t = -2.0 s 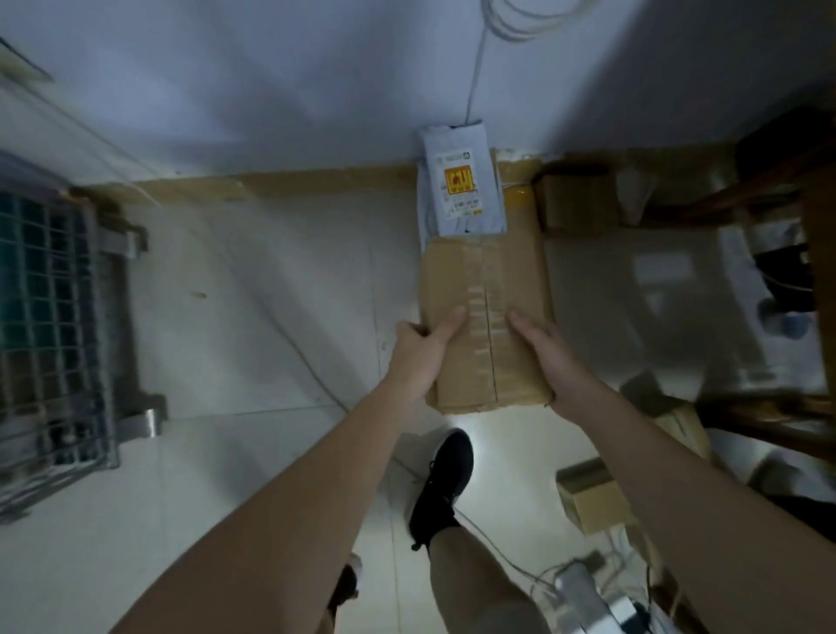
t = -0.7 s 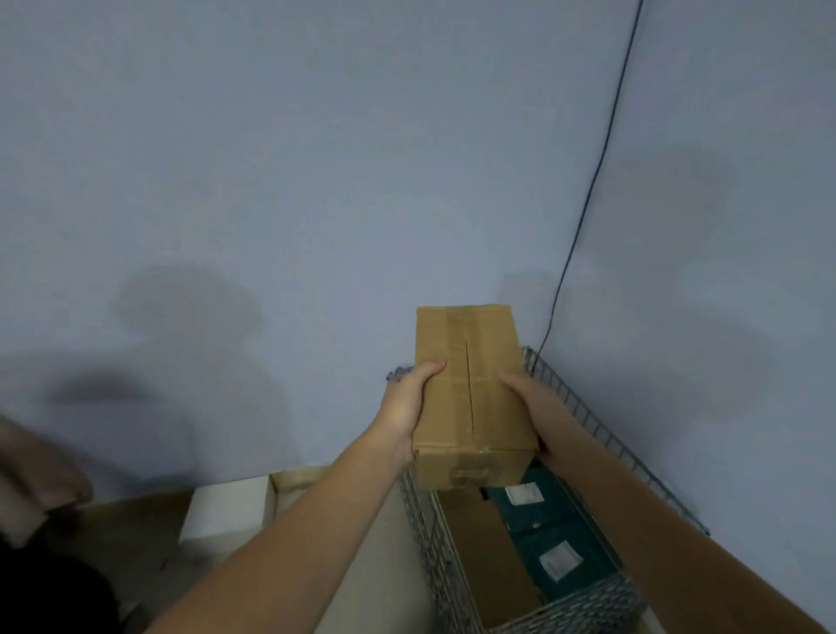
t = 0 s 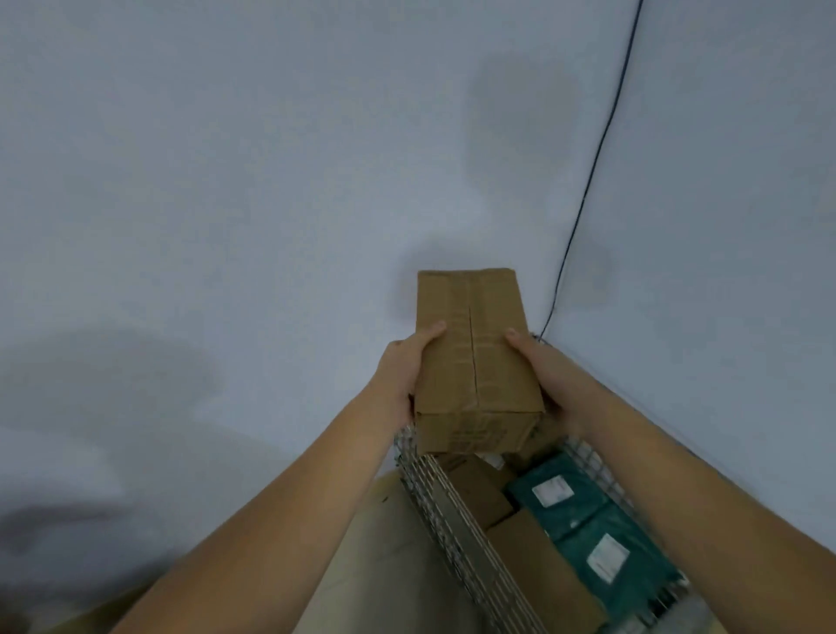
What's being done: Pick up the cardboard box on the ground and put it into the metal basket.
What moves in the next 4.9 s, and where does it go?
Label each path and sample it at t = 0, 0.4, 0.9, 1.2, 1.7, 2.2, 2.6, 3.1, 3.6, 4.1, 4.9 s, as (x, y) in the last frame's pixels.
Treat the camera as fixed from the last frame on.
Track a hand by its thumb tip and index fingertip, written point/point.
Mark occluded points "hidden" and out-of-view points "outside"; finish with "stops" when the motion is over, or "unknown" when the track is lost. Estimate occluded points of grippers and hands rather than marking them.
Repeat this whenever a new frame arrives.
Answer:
plain taped cardboard box: (474, 356) (546, 315) (589, 337) (578, 379) (563, 453) (559, 450) (552, 451) stops
left hand: (451, 326)/(448, 342) (530, 296)/(519, 309) (581, 321)/(571, 329) (567, 366)/(564, 375) (545, 439)/(543, 440) (543, 435)/(538, 437) (570, 381)/(571, 378) (645, 334)/(684, 327) outside outside unknown
right hand: (502, 327)/(494, 345) (571, 293)/(561, 310) (618, 331)/(616, 345) (597, 385)/(605, 395) (574, 465)/(581, 474) (570, 461)/(580, 473) (595, 406)/(611, 409) (690, 396)/(758, 406) outside unknown

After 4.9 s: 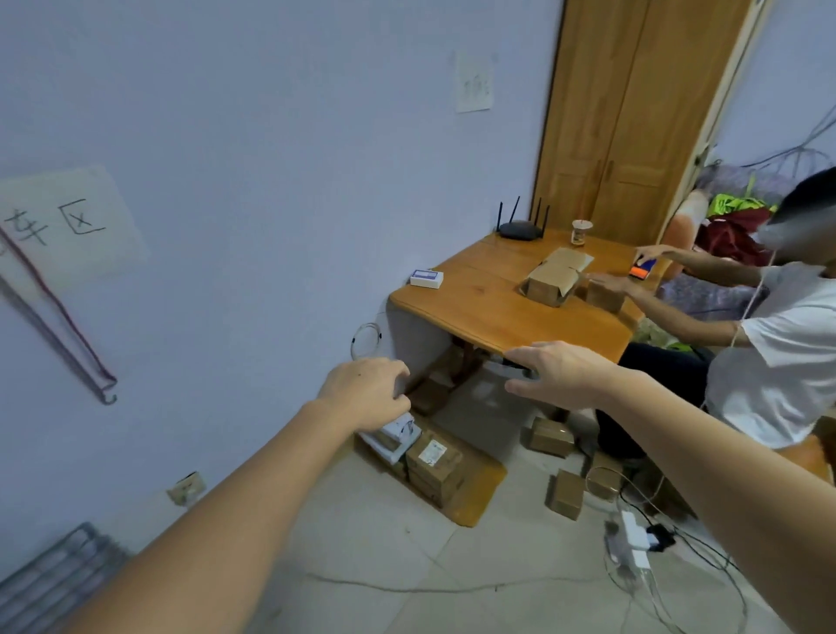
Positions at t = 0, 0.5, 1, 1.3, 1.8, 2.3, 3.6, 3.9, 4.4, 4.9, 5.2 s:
cardboard box with white label and handwriting: (434, 459) (434, 459) (434, 459) (434, 459) (434, 459) (430, 440) (259, 436) outside hidden hidden hidden
left hand: (408, 392)/(406, 369) (409, 337)/(401, 326) (402, 322)/(394, 322) (408, 369)/(399, 372) (424, 455)/(411, 467) (417, 437)/(421, 456) (241, 449)/(188, 497) outside unknown
right hand: (502, 381)/(503, 351) (473, 331)/(473, 317) (454, 311)/(450, 305) (441, 354)/(438, 351) (441, 445)/(446, 439) (433, 430)/(439, 435) (282, 384)/(272, 415) outside unknown

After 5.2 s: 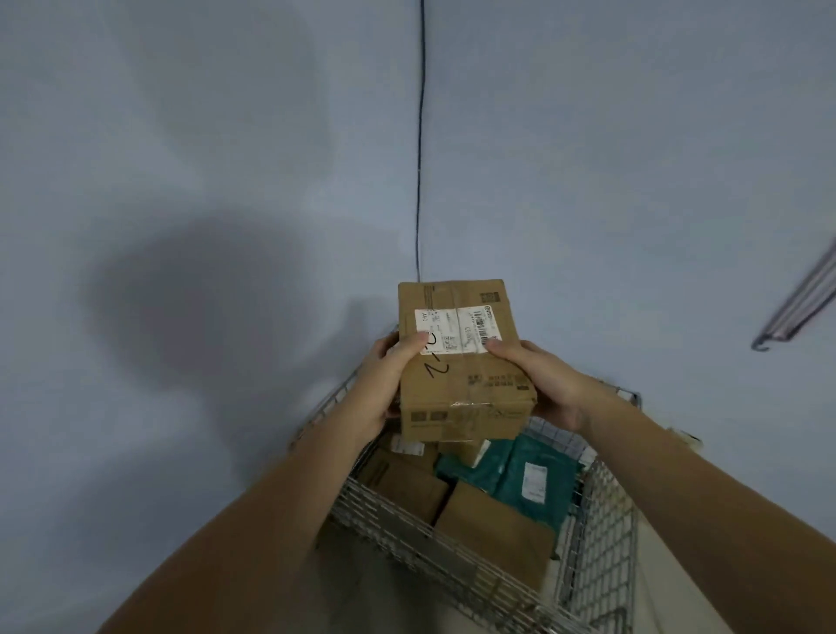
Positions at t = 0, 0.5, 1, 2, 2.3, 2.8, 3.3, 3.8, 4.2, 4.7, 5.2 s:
cardboard box with white label and handwriting: (462, 356) (526, 326) (522, 377) (507, 438) stops
left hand: (429, 334)/(415, 334) (506, 300)/(490, 313) (507, 355)/(501, 360) (492, 438)/(492, 427) (485, 411)/(490, 401) (550, 332)/(570, 313) outside outside outside outside outside
right hand: (483, 344)/(482, 347) (545, 314)/(550, 328) (534, 373)/(537, 386) (516, 439)/(530, 451) (532, 419)/(546, 424) (618, 369)/(657, 362) outside outside unknown

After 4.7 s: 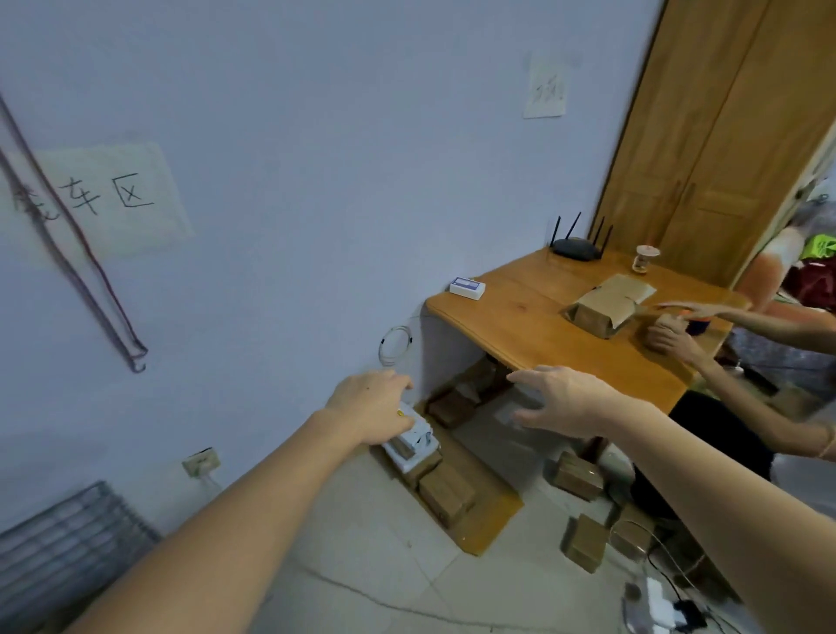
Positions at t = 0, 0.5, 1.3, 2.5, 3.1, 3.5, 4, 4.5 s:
cardboard box with printed rectangle: (445, 493) (445, 493) (445, 493) (398, 392) (292, 366) (28, 608) outside outside
left hand: (415, 413)/(410, 383) (411, 368)/(402, 359) (426, 468)/(415, 468) (396, 381)/(374, 392) (303, 361)/(268, 394) outside unknown
right hand: (507, 412)/(506, 371) (468, 358)/(466, 341) (465, 451)/(462, 446) (409, 375)/(409, 380) (322, 324)/(308, 328) (99, 525)/(64, 520) outside outside

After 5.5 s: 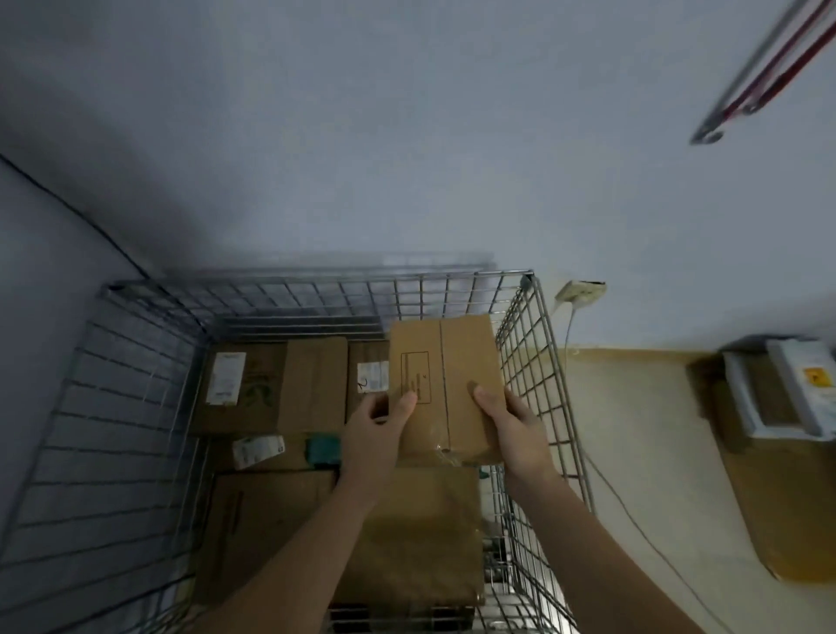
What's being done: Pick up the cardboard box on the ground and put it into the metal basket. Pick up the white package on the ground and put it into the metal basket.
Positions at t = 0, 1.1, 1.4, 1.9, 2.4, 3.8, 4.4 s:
left hand: (413, 396)/(407, 399) (420, 389)/(409, 388) (407, 371)/(404, 348) outside/(531, 348) unknown
right hand: (470, 392)/(482, 387) (454, 388)/(472, 376) (479, 383)/(483, 343) unknown

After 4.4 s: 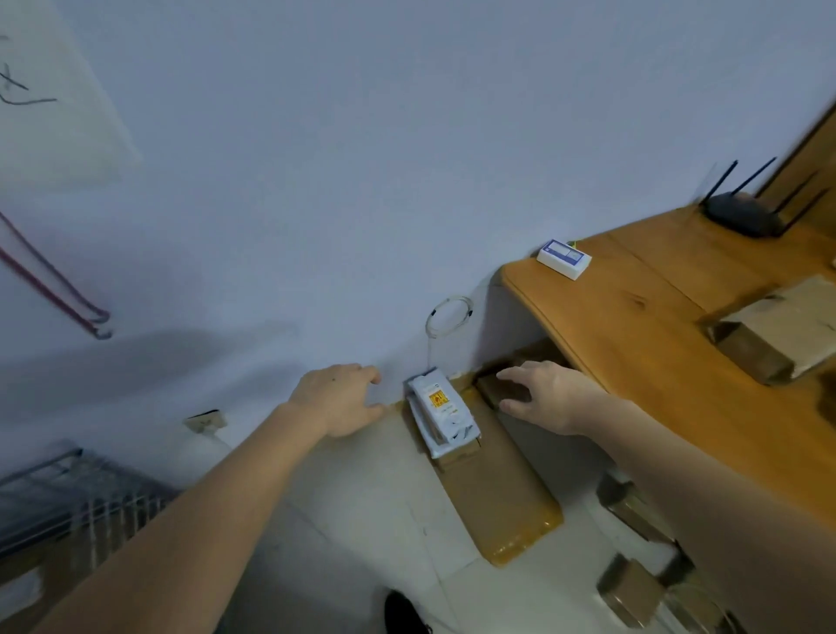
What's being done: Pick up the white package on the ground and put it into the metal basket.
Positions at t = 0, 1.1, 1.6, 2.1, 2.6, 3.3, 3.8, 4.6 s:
white plastic package with yellow sticker: (443, 408) (443, 403) (433, 379) (377, 308) (158, 599) hidden hidden hidden
left hand: (387, 402)/(380, 375) (435, 408)/(434, 415) (418, 377)/(424, 387) (358, 284)/(347, 279) (90, 619)/(81, 590) unknown
right hand: (498, 399)/(498, 371) (452, 398)/(454, 398) (442, 374)/(450, 372) (380, 275)/(378, 281) (135, 557)/(139, 553) unknown

